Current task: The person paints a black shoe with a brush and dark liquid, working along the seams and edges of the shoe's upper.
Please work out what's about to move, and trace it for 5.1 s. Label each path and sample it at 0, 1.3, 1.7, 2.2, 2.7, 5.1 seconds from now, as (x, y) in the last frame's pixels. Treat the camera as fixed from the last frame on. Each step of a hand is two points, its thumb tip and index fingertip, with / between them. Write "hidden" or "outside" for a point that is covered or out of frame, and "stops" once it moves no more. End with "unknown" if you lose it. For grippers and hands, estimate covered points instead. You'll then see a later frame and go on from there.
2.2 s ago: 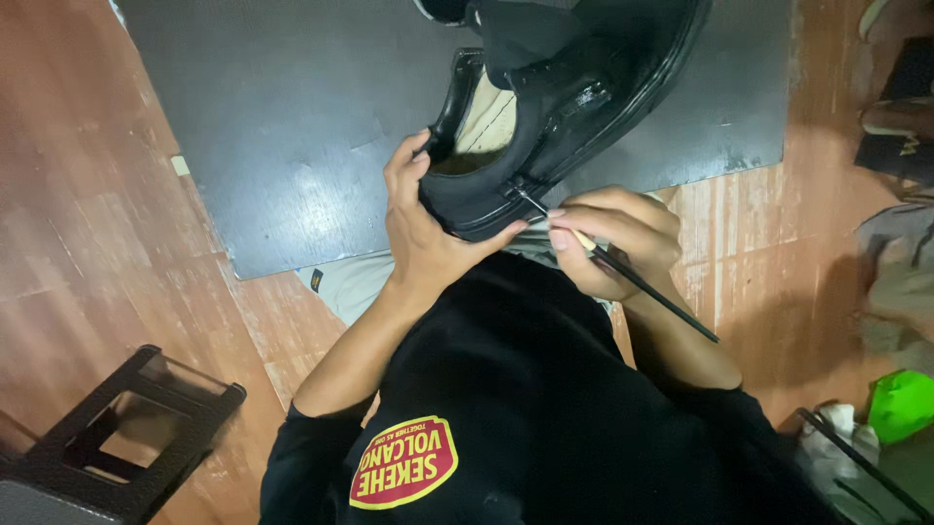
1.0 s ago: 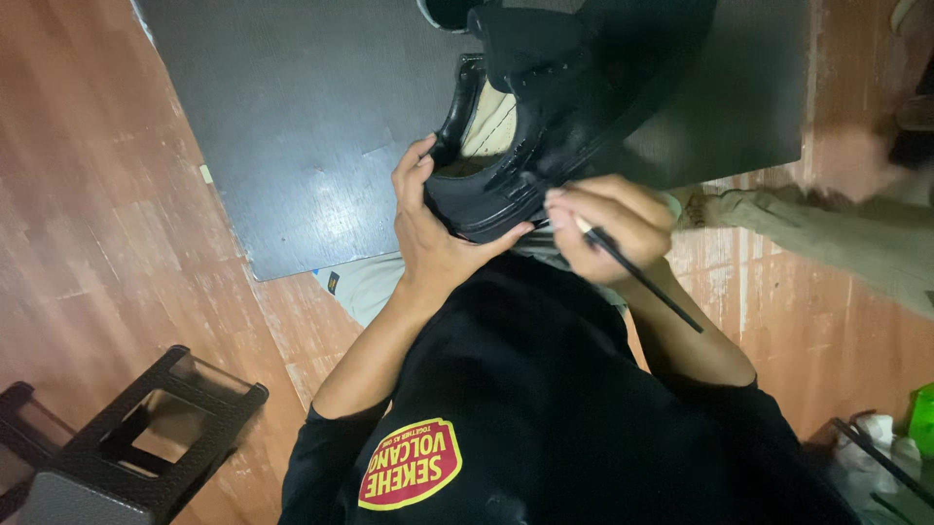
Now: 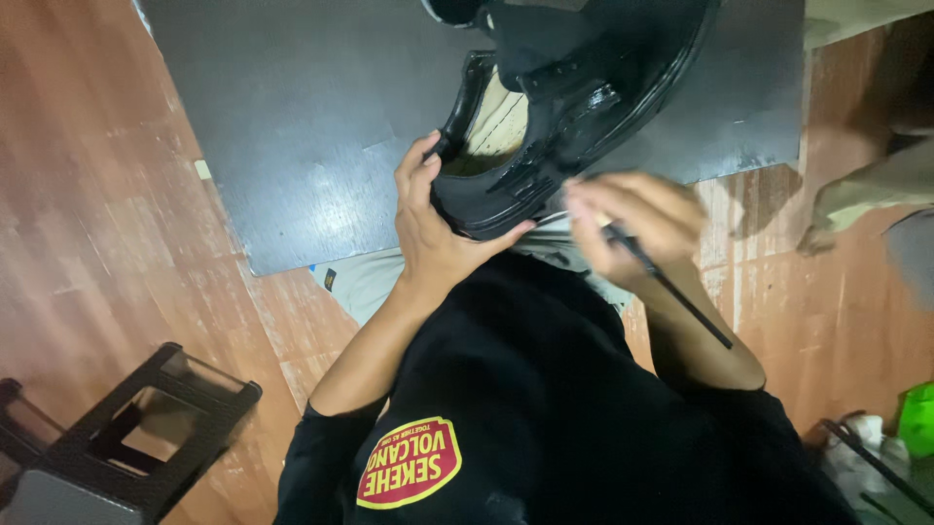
black canvas shoe: (562, 90) (567, 98) (571, 97) (575, 99) (576, 103) (586, 119)
thin black paintbrush: (642, 258) (585, 311) (632, 289) (647, 282) (672, 266) hidden
left hand: (528, 219)/(439, 157) (530, 223)/(453, 172) (532, 220)/(452, 171) (533, 219)/(457, 174) (533, 220)/(461, 176) (531, 227)/(485, 189)
right hand: (577, 203)/(569, 198) (528, 252)/(519, 242) (575, 217)/(563, 207) (587, 229)/(574, 221) (618, 199)/(599, 189) unknown

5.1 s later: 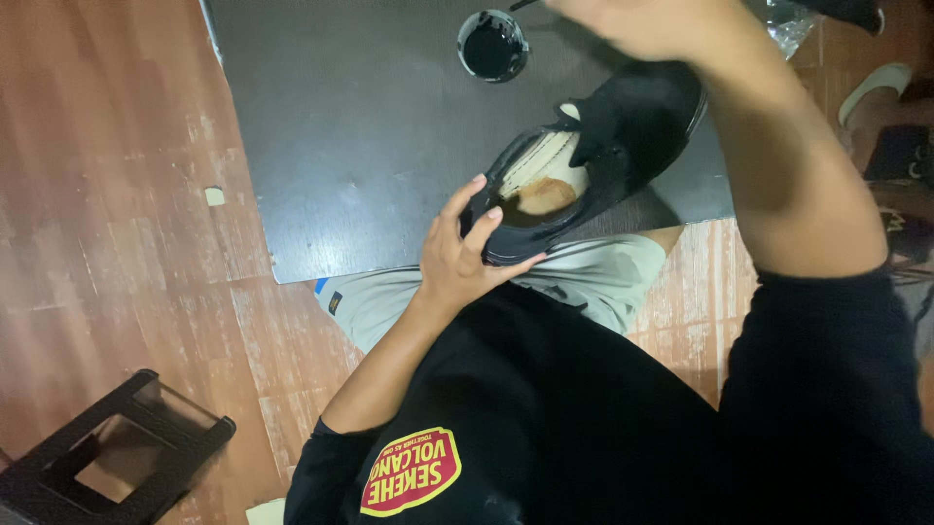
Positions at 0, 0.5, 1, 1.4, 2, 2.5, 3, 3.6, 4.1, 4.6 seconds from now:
black canvas shoe: (591, 157) (586, 162) (586, 154) (591, 148) (590, 142) (591, 142) (588, 139) (586, 137) (593, 140) (581, 144)
thin black paintbrush: hidden hidden hidden (730, 218) (705, 217) (711, 235) (710, 251) (709, 218) (724, 222) (653, 282)
left hand: (539, 251)/(504, 210) (540, 252)/(488, 210) (540, 253)/(482, 202) (539, 257)/(476, 202) (534, 243)/(476, 196) stops

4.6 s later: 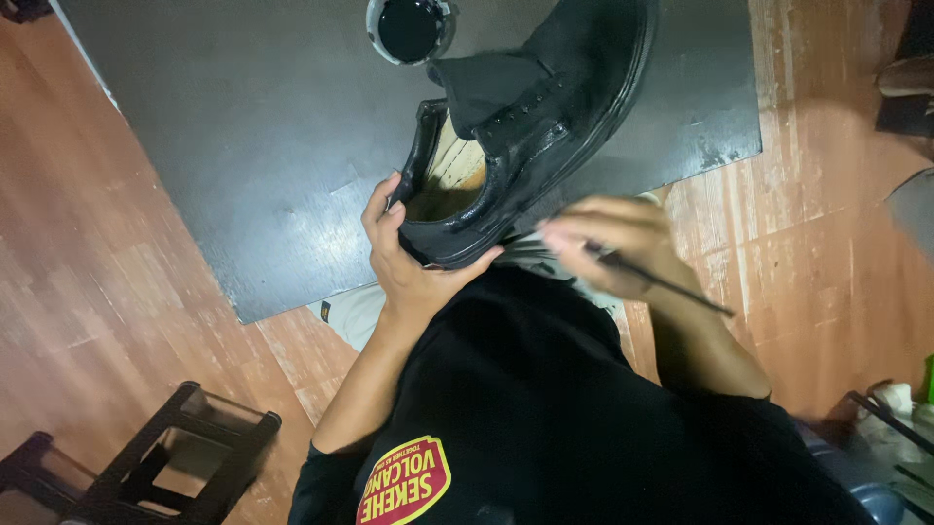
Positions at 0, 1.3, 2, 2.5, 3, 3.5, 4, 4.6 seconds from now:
black canvas shoe: (518, 121) (483, 159) (362, 183) (346, 143) (393, 164) (396, 139) (413, 147) (407, 151)
thin black paintbrush: (620, 264) (733, 176) outside outside (604, 166) (560, 183) (562, 183) (560, 193)
left hand: (492, 240)/(401, 202) (437, 275)/(351, 230) (308, 259)/(202, 230) (319, 234)/(210, 170) (362, 260)/(277, 209) (364, 241)/(284, 190) (370, 255)/(301, 203) (368, 256)/(297, 202)
right hand: (559, 242)/(548, 235) (682, 126)/(666, 129) outside outside (544, 129)/(542, 116) (493, 151)/(489, 144) (505, 140)/(498, 135) (502, 149)/(498, 145)

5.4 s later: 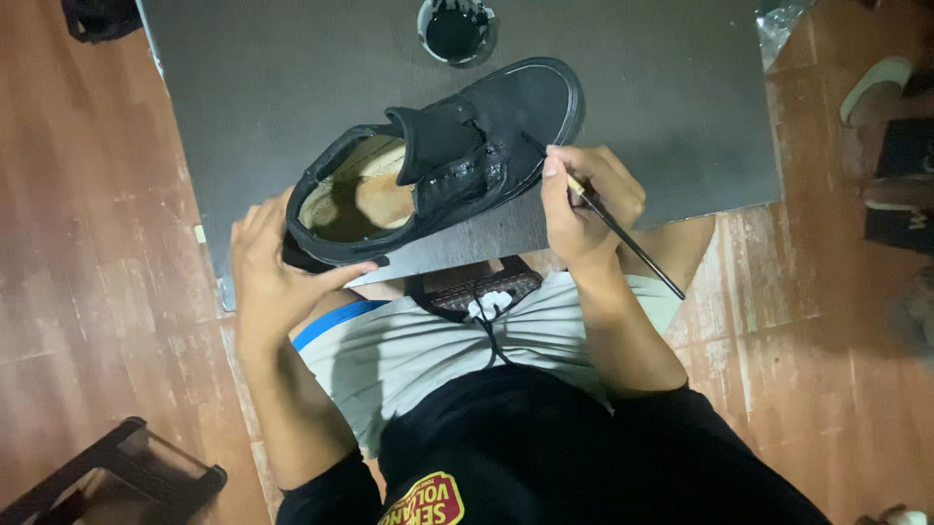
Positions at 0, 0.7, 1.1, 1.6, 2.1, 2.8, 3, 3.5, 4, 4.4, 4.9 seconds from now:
black canvas shoe: (441, 163) (441, 161) (441, 160) (443, 162) (441, 159) (440, 159) (440, 159) (436, 168) (438, 177) (436, 186) (437, 185)
thin black paintbrush: (603, 214) (555, 256) (572, 230) (575, 224) (550, 251) (559, 224) (598, 187) outside (639, 52) (653, 157) (636, 158)
left hand: (371, 271)/(314, 192) (374, 272)/(317, 192) (374, 273)/(315, 192) (371, 272)/(314, 190) (372, 273)/(313, 191) (369, 272)/(313, 190) (371, 272)/(312, 192) (374, 270)/(311, 186) (357, 272)/(313, 175) (344, 264)/(315, 168) (345, 265)/(313, 168)
right hand: (547, 162)/(543, 164) (500, 208)/(493, 201) (520, 184)/(513, 181) (517, 170)/(508, 168) (474, 203)/(459, 200) (474, 190)/(457, 187) (513, 150)/(505, 151) (472, 5)/(465, 14) (548, 53)/(550, 63) (533, 186)/(530, 187) (522, 186)/(521, 188)

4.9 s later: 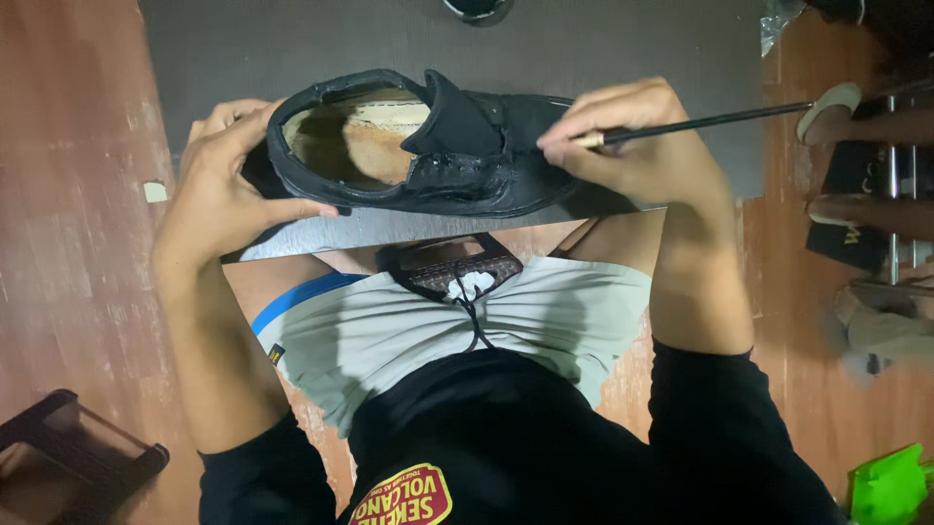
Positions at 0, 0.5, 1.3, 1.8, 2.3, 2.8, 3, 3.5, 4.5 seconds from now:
thin black paintbrush: (664, 128) (655, 135) (657, 128) (658, 166) outside outside (587, 6) (664, 152) (674, 193)
right hand: (541, 149)/(540, 151) (541, 162)/(534, 163) (546, 140)/(539, 143) (545, 173)/(536, 171) (538, 4)/(536, 11) outside (564, 3)/(569, 25) (552, 190)/(549, 189) (562, 188)/(558, 184)

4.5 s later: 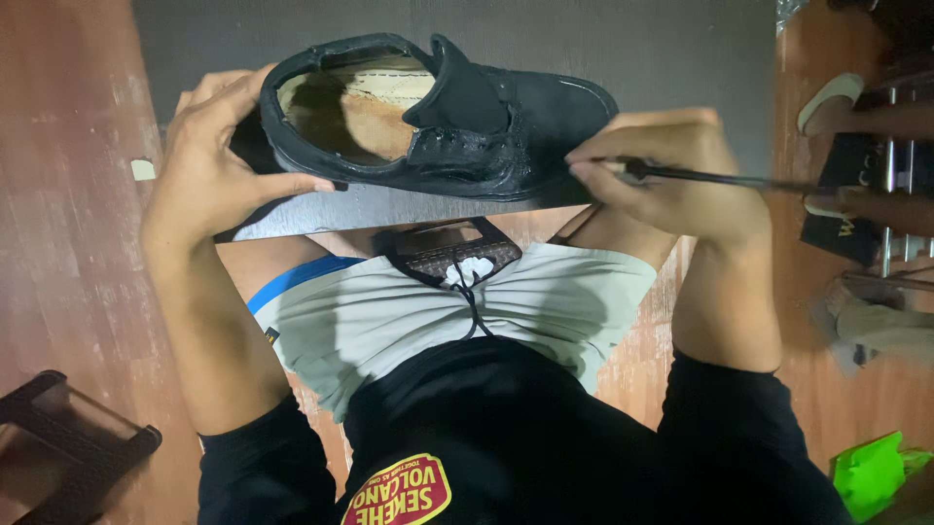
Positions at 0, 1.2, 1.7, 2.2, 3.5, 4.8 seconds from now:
thin black paintbrush: (689, 175) (595, 275) (656, 212) (677, 91) outside (672, 104)
right hand: (571, 168)/(567, 164) (540, 217)/(539, 218) (574, 169)/(565, 173) (572, 105)/(560, 116) outside/(620, 5) (551, 140)/(546, 145)

